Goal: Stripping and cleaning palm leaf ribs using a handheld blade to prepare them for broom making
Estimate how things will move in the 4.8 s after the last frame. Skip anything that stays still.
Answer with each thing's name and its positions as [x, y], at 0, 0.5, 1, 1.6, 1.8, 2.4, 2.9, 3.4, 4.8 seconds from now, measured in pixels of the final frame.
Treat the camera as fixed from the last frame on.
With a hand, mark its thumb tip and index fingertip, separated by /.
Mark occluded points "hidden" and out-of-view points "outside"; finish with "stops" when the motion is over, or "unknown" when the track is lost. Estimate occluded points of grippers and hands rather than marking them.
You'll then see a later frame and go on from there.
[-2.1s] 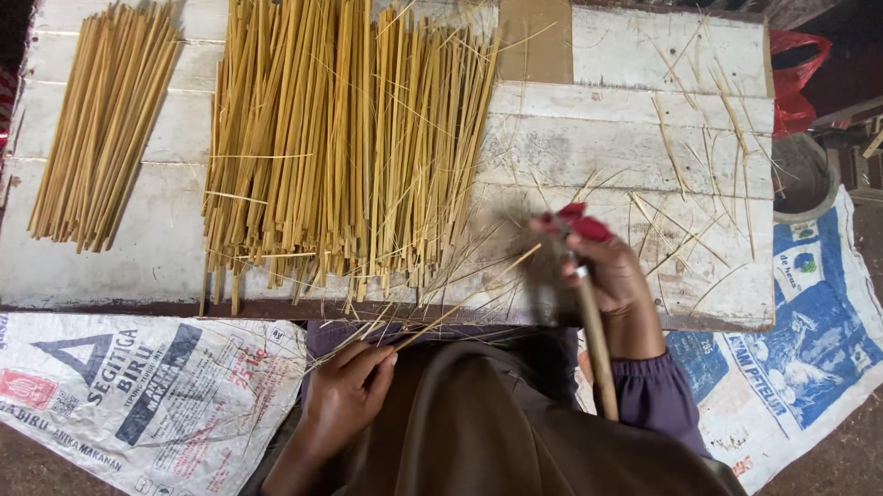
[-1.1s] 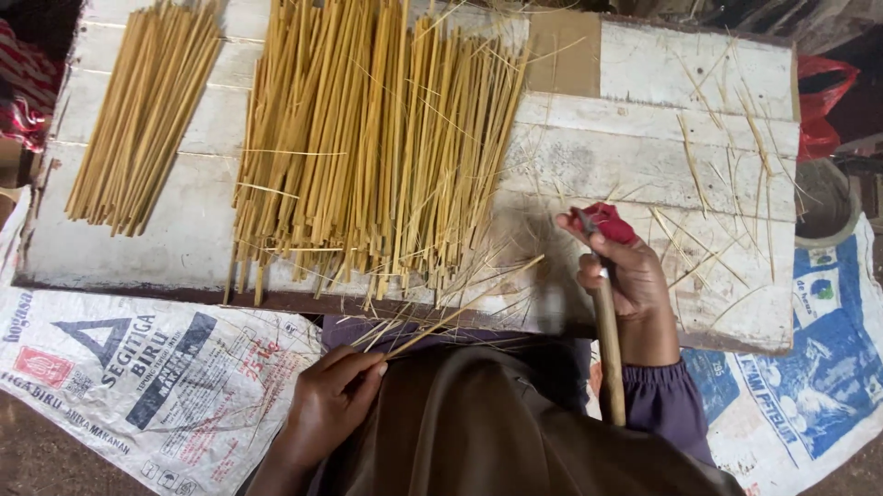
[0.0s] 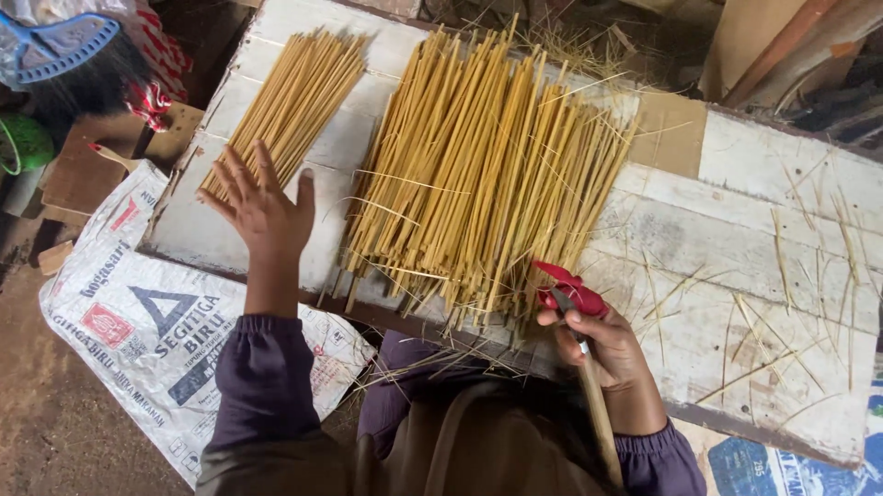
knife with long wooden handle: [590, 386] [623, 427] [618, 437] [632, 442] [655, 432] [702, 411] [685, 425] [662, 428] [604, 446]
thin yellow palm rib: hidden hidden hidden [554, 294] [612, 351] [602, 358] [602, 355] [598, 357] [600, 350]
left hand: [307, 165]/[255, 138] [437, 209]/[426, 205] [458, 235]/[444, 206] [504, 356]/[515, 340] [531, 394]/[533, 387] [521, 398]/[523, 390] [526, 397]/[530, 394] [530, 404]/[535, 397] [537, 399]/[540, 390]
right hand: [571, 319]/[552, 296] [605, 364]/[590, 337] [595, 372]/[585, 347] [615, 370]/[592, 337] [644, 348]/[615, 324] [696, 328]/[671, 299] [661, 343]/[645, 312] [641, 355]/[617, 320] [576, 391]/[555, 339]

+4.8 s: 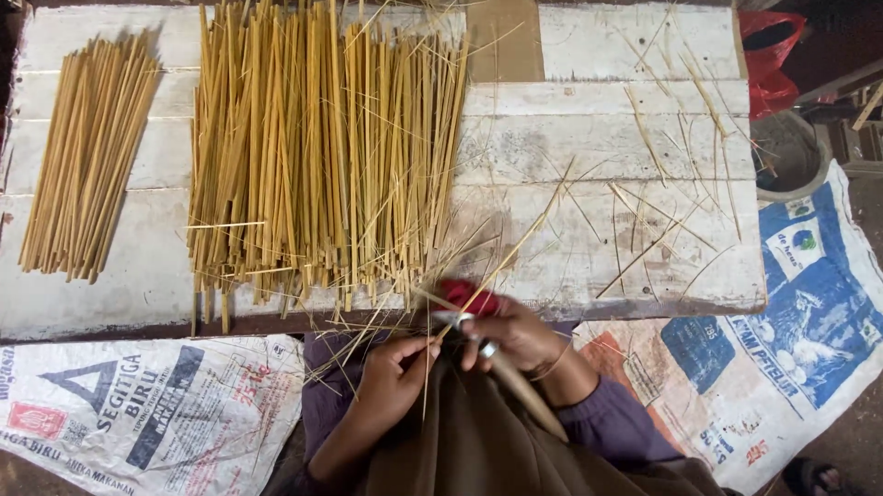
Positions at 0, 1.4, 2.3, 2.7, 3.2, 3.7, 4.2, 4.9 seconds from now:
knife with long wooden handle: [506, 372] [516, 346] [572, 316] [583, 298] [572, 304] [566, 316] [564, 325] [536, 327]
thin yellow palm rib: [488, 281] [494, 269] [484, 276] [481, 281] [477, 288] [479, 281] [481, 279] [463, 291]
left hand: [437, 350]/[443, 339] [434, 334]/[434, 330] [425, 342]/[423, 337] [418, 346]/[418, 339] [414, 349]/[416, 342] [415, 342]/[413, 333] [410, 338]/[410, 327] [434, 326]/[438, 317]
right hand: [465, 330]/[443, 286] [485, 299]/[466, 277] [540, 244]/[518, 209] [558, 226]/[539, 213] [544, 241]/[524, 223] [536, 243]/[516, 223] [526, 257]/[510, 237] [504, 262]/[486, 257]

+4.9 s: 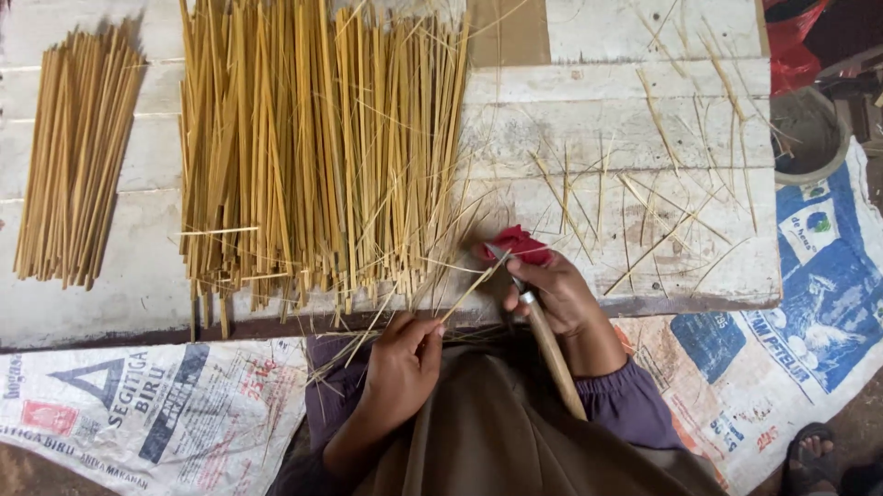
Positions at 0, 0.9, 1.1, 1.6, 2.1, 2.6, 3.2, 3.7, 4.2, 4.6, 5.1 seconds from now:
knife with long wooden handle: [542, 331] [579, 317] [572, 326] [576, 332] [507, 367] [526, 359] [500, 367] [503, 360] [533, 333] [508, 360] [542, 339]
thin yellow palm rib: [466, 293] [393, 269] [367, 279] [490, 282] [489, 281] [483, 285] [477, 282] [471, 284] [472, 286] [476, 285] [473, 292]
left hand: [437, 331]/[441, 321] [398, 296]/[423, 276] [401, 280]/[410, 271] [373, 368]/[371, 324] [434, 338]/[438, 328] [431, 352]/[436, 340] [427, 349]/[433, 344] [424, 351]/[430, 348] [427, 354]/[435, 336] [428, 359]/[439, 341] [426, 359]/[437, 346]
right hand: [508, 263]/[490, 257] [563, 264]/[544, 233] [559, 277]/[543, 253] [550, 262]/[533, 245] [463, 318]/[467, 317] [485, 306]/[460, 268] [461, 328]/[440, 300] [463, 322]/[440, 290] [489, 275]/[471, 253] [468, 313]/[442, 289] [495, 274]/[470, 242]

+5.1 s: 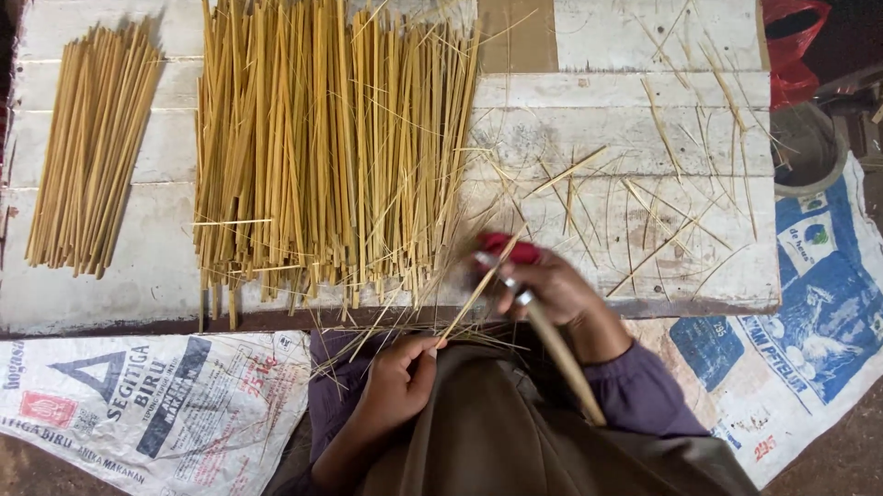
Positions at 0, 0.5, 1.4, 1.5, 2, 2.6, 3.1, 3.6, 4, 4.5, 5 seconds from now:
knife with long wooden handle: [548, 335] [553, 322] [546, 337] [589, 308] [580, 316] [568, 337] [529, 348] [526, 352] [552, 341] [579, 342] [536, 353]
thin yellow palm rib: [480, 288] [480, 288] [487, 286] [491, 288] [488, 292] [485, 292] [465, 301] [454, 315] [450, 319] [459, 328] [458, 322]
left hand: [432, 352]/[444, 341] [432, 351]/[446, 346] [434, 348]/[441, 343] [434, 351]/[438, 343] [431, 347]/[434, 344] [427, 343]/[432, 339] [435, 340]/[433, 310] [441, 335]/[444, 330] [440, 336]/[439, 332] [452, 343]/[450, 331] [454, 335]/[461, 343]
right hand: [503, 269]/[478, 239] [511, 260]/[484, 230] [508, 278]/[488, 257] [562, 231]/[540, 217] [552, 241]/[527, 229] [535, 265]/[511, 225] [495, 291]/[480, 276] [487, 299]/[470, 278] [521, 271]/[507, 255] [558, 274]/[551, 224] [506, 280]/[473, 264]

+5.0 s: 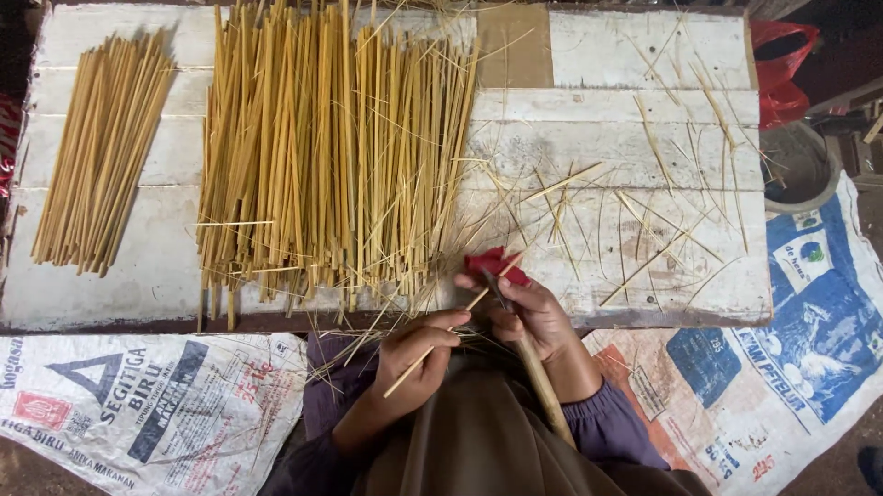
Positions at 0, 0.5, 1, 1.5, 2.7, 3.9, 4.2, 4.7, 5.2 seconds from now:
knife with long wooden handle: [530, 358] [497, 374] [580, 315] [542, 342] [538, 341] [497, 363] [585, 320] [528, 345] [610, 299]
thin yellow palm rib: [453, 325] [480, 284] [482, 291] [501, 284] [481, 292] [487, 279] [482, 296] [477, 289] [442, 316]
left hand: [448, 336]/[455, 344] [430, 346]/[434, 338] [414, 356]/[417, 352] [424, 360]/[425, 349] [414, 357]/[420, 352] [425, 334]/[428, 333] [409, 355]/[409, 356] [405, 347]/[408, 346] [364, 374]/[365, 373]
right hand: [501, 285]/[470, 269] [453, 327]/[439, 317] [555, 242]/[537, 220] [510, 285]/[497, 277] [500, 287]/[481, 274] [457, 324]/[440, 302] [561, 245]/[541, 231] [491, 294]/[475, 275] [607, 215]/[597, 193]

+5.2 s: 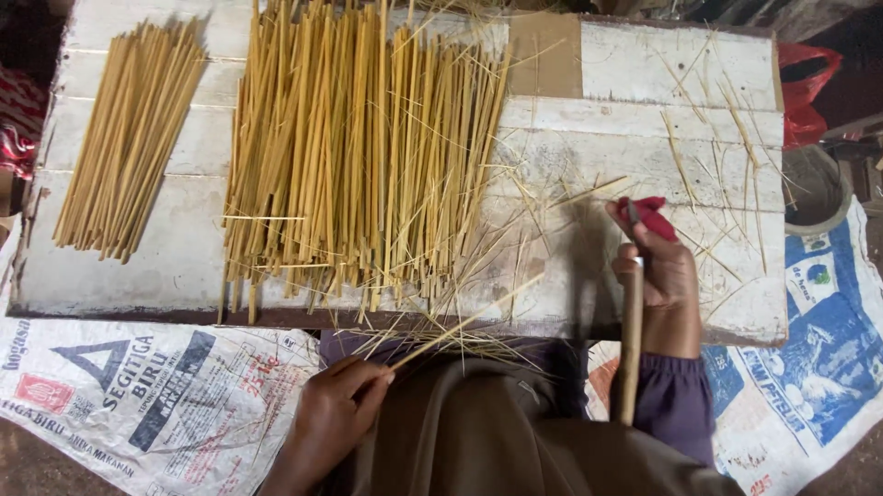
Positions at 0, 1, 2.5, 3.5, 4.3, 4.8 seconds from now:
knife with long wooden handle: [632, 314] [425, 307] [516, 382] [534, 369] [613, 327] [608, 332]
thin yellow palm rib: hidden hidden [516, 278] [514, 288] [516, 299] [512, 305]
left hand: [388, 377]/[388, 375] [153, 210]/[97, 192] [452, 343]/[453, 333] [456, 354]/[461, 342] [450, 364]/[460, 357] [447, 368]/[456, 366]
right hand: [633, 231]/[624, 208] [357, 248]/[329, 231] [472, 330]/[461, 328] [504, 316]/[504, 315] [588, 249]/[567, 218] [583, 255]/[555, 232]

